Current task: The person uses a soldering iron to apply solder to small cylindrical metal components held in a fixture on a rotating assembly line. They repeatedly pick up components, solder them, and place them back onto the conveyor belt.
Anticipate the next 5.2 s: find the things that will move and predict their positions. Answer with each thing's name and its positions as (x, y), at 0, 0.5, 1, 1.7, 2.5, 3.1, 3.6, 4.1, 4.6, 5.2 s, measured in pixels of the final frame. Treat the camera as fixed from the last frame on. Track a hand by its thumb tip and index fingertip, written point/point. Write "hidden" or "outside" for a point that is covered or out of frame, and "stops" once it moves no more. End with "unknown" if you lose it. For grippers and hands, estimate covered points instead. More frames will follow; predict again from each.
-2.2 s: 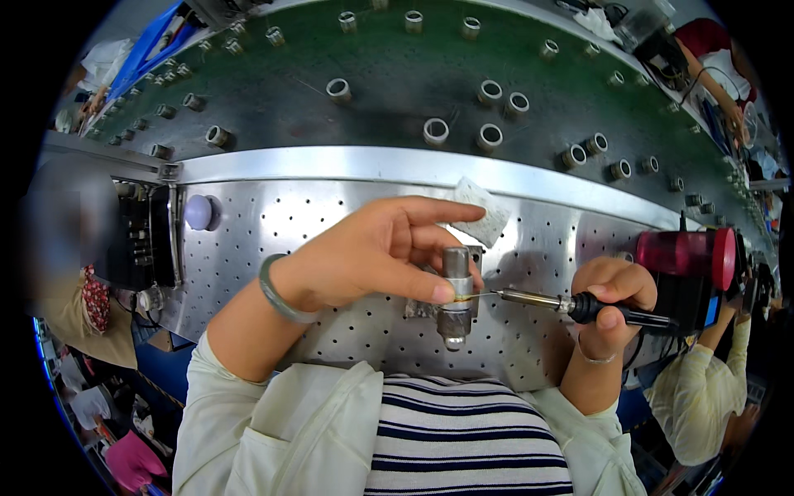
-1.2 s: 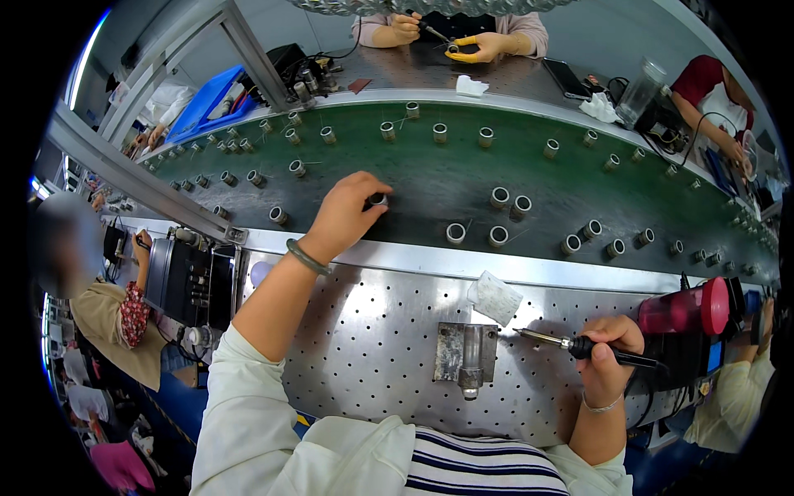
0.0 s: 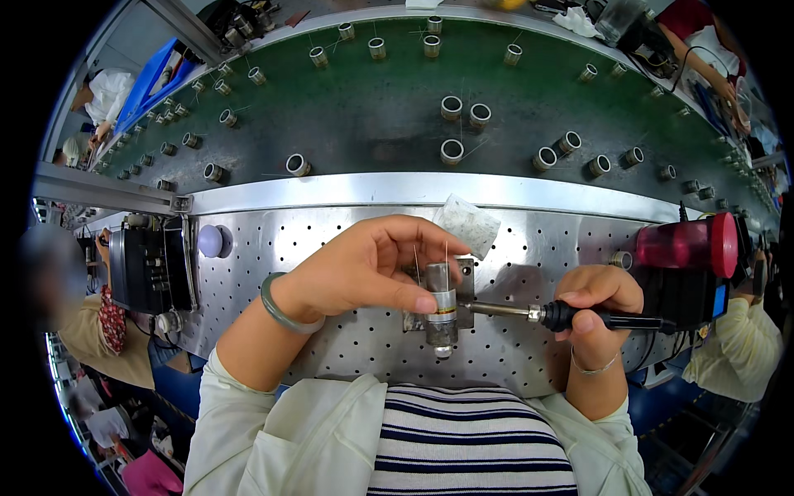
black-handled soldering iron: (558, 315) (548, 322) (548, 321) (547, 326) (570, 318) (554, 316) (550, 318) (554, 320) (553, 321) (573, 301)
small metal cylinder with wires: (442, 304) (440, 305) (442, 303) (440, 303) (440, 304) (442, 304) (443, 304) (442, 303) (444, 303) (226, 114)
left hand: (434, 309)/(460, 261) (432, 318)/(437, 297) (431, 324)/(431, 306) (429, 312)/(451, 277) (428, 313)/(464, 231) (435, 312)/(465, 234) (432, 313)/(464, 232) (438, 314)/(463, 229) (440, 310)/(464, 226) (244, 116)/(235, 102)
right hand: (571, 320)/(574, 303) (555, 330)/(562, 307) (552, 335)/(562, 308) (547, 342)/(561, 311) (579, 329)/(585, 304) (561, 326)/(570, 302) (553, 330)/(565, 304) (555, 336)/(566, 306) (561, 330)/(571, 301) (590, 306)/(593, 283)

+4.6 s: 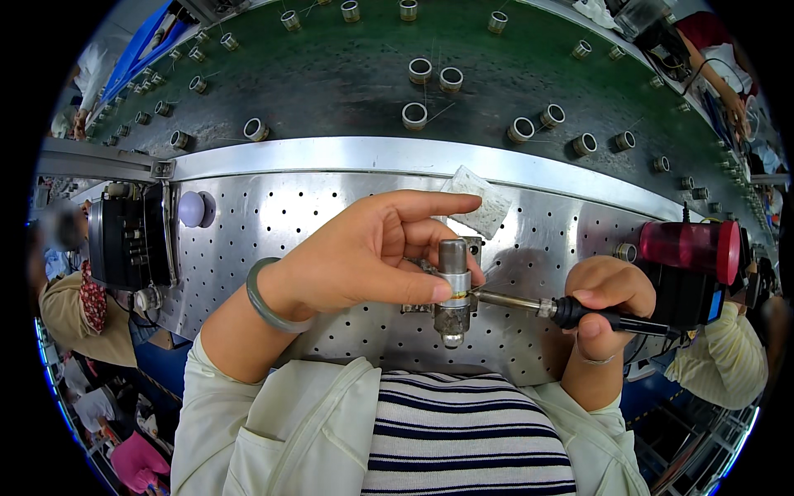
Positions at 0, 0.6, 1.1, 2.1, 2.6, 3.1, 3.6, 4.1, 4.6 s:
black-handled soldering iron: (568, 312) (589, 293) (586, 284) (564, 309) (562, 312) (560, 315) (559, 317) (558, 319) (582, 312)
small metal cylinder with wires: (455, 288) (209, 69) (213, 77) stops
small metal cylinder with wires: (419, 69) (419, 69) (386, 55) (456, 289) stops
left hand: (450, 295)/(476, 202) (234, 74)/(225, 60) (394, 73)/(394, 49) (448, 294)/(482, 220) (445, 299)/(459, 276) (439, 309)/(440, 293) (436, 308)/(437, 292) (442, 294)/(482, 222) (439, 291)/(476, 202)
right hand: (576, 323)/(587, 293) (607, 300)/(609, 275) (599, 286)/(603, 273) (571, 318)/(583, 298) (567, 325)/(579, 299) (564, 328)/(576, 301) (560, 334)/(576, 304) (558, 336)/(575, 307) (586, 325)/(597, 294)

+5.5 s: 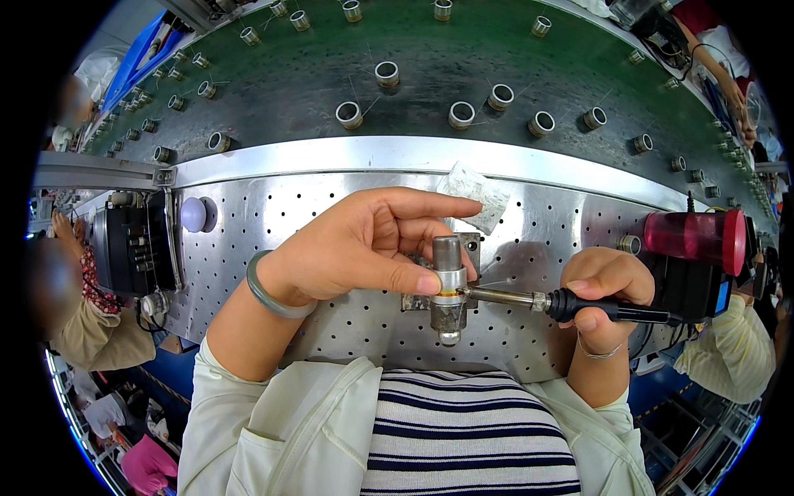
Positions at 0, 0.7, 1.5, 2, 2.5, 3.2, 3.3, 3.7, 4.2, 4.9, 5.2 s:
black-handled soldering iron: (563, 305) (559, 311) (585, 296) (587, 275) (586, 271) (584, 295) (576, 305) (563, 308) stops
small metal cylinder with wires: (450, 285) (450, 286) (448, 283) (216, 71) (209, 88) stops
small metal cylinder with wires: (386, 74) (386, 74) (386, 74) (386, 74) (339, 52) (448, 294) (448, 292) stops
left hand: (437, 294)/(474, 207) (442, 297)/(474, 207) (441, 293)/(477, 206) (235, 82)/(226, 65) (357, 83)/(362, 60) (443, 280)/(481, 229) (438, 279)/(470, 224) (436, 295)/(446, 268) (439, 305)/(435, 290) (439, 287)/(472, 226) (447, 301)/(478, 208)
right hand: (565, 321)/(578, 291) (562, 329)/(577, 296) (600, 307)/(601, 279) (607, 278)/(605, 260) (607, 272)/(603, 260) (603, 299)/(603, 278) (592, 308)/(595, 288) (573, 314)/(581, 293) (567, 321)/(579, 296) (560, 324)/(575, 297) (562, 326)/(575, 298)

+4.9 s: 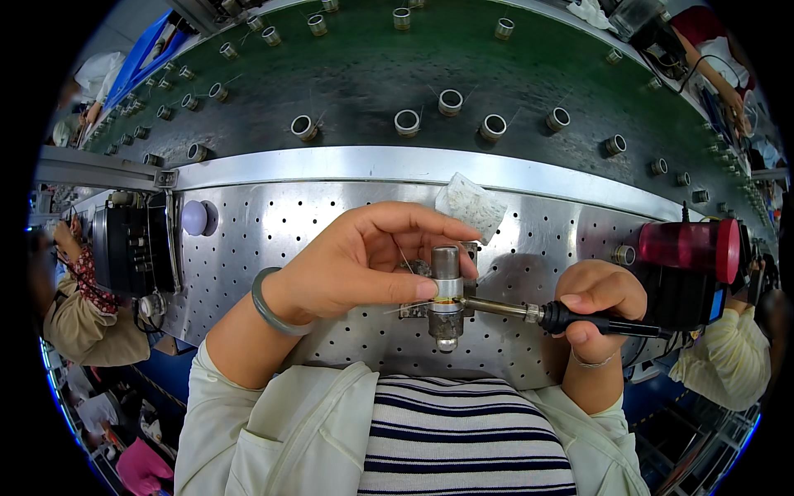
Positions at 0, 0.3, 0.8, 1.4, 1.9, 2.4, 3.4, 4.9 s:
black-handled soldering iron: (553, 316) (553, 319) (564, 314) (560, 313) (556, 316) (557, 314) (579, 293) (556, 317)
small metal cylinder with wires: (447, 294) (448, 294) (449, 294) (448, 295) (448, 294) (448, 294) hidden (229, 87)
small metal cylinder with wires: (407, 122) (407, 122) (407, 122) (407, 122) (407, 122) (407, 122) (407, 122) (450, 297)
left hand: (438, 294)/(471, 236) (446, 308)/(476, 219) (440, 309)/(472, 216) (440, 308)/(467, 216) (440, 308)/(467, 216) (444, 306)/(467, 214) (324, 89)/(312, 51) (436, 304)/(450, 276)
right hand: (555, 331)/(569, 305) (557, 333)/(570, 306) (572, 327)/(580, 300) (565, 326)/(575, 301) (557, 330)/(571, 304) (561, 329)/(574, 302) (596, 293)/(595, 278) (563, 327)/(573, 304)

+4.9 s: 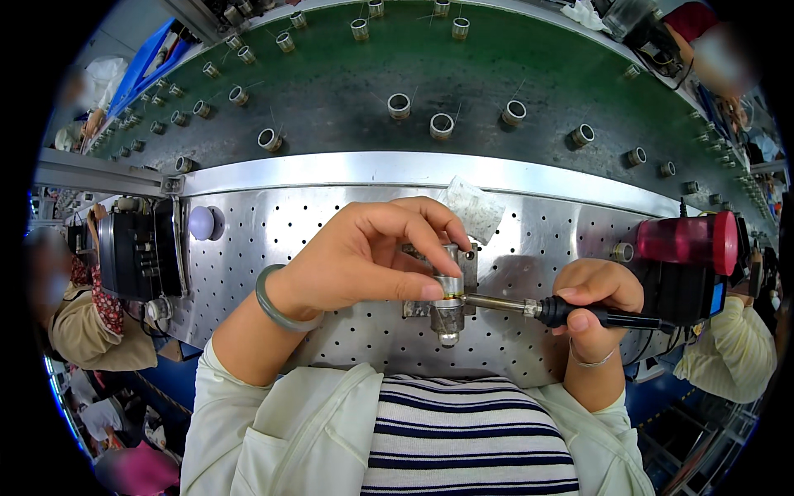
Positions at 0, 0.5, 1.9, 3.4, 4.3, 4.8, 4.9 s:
left hand: (438, 300)/(450, 272) (434, 304)/(438, 286) (442, 291)/(474, 221) (440, 298)/(472, 210) stops
right hand: (561, 320)/(570, 298) (559, 323)/(570, 299) (580, 316)/(588, 293) (564, 319)/(574, 297) (554, 327)/(568, 299) stops

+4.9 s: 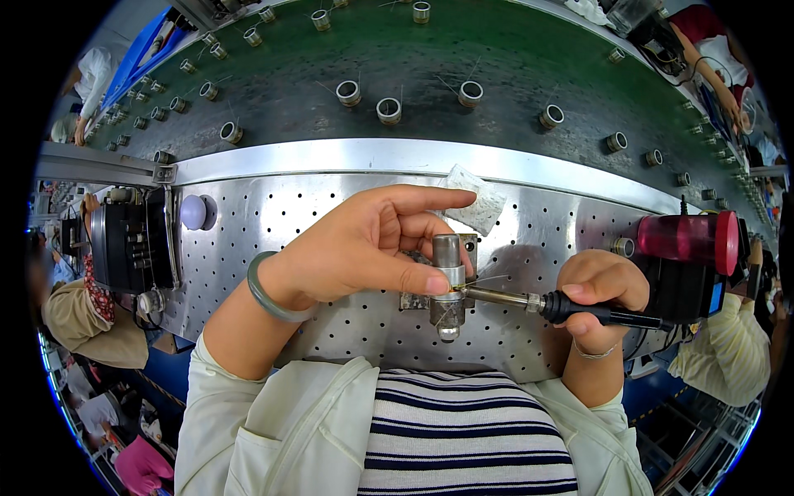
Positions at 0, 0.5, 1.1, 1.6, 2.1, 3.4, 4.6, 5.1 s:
black-handled soldering iron: (557, 306) (554, 312) (555, 307) (592, 287) (581, 279) (559, 307) (554, 309) (568, 299)
small metal cylinder with wires: (449, 281) (448, 282) (448, 283) (323, 85) (223, 86) stops
small metal cylinder with wires: (349, 93) (349, 93) (349, 93) (349, 93) (349, 93) (455, 285) stops
left hand: (443, 294)/(473, 200) (442, 294)/(471, 200) (445, 292)/(470, 202) (334, 96)/(327, 48) (323, 108)/(323, 67) (436, 300)/(445, 279) (443, 296)/(479, 208) (437, 292)/(473, 204)
right hand: (558, 322)/(572, 294) (551, 327)/(569, 300) (556, 322)/(569, 295) (611, 292)/(611, 271) (603, 281)/(598, 266) (564, 317)/(575, 295) (558, 321)/(571, 295) (579, 311)/(587, 285)

